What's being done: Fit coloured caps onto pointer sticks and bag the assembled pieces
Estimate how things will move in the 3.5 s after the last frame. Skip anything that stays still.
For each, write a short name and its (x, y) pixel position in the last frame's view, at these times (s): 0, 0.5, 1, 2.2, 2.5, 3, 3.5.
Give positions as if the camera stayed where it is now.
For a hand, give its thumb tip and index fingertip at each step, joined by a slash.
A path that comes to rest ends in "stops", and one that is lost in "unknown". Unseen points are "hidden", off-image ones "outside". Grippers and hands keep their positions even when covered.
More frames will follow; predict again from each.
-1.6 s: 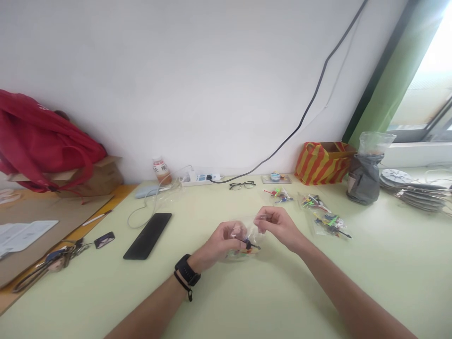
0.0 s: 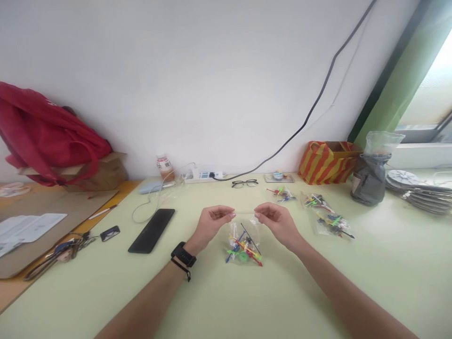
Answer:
left hand: (236, 217)/(235, 211) (231, 214)/(234, 213) (235, 217)/(233, 216) (234, 218)/(234, 215) (235, 218)/(236, 219) (235, 220)/(234, 219) (245, 227)/(246, 226)
right hand: (255, 215)/(255, 211) (258, 214)/(254, 216) (255, 214)/(255, 216) (255, 217)/(255, 217) (252, 220)/(252, 221) (256, 219)/(251, 221) (247, 227)/(245, 231)

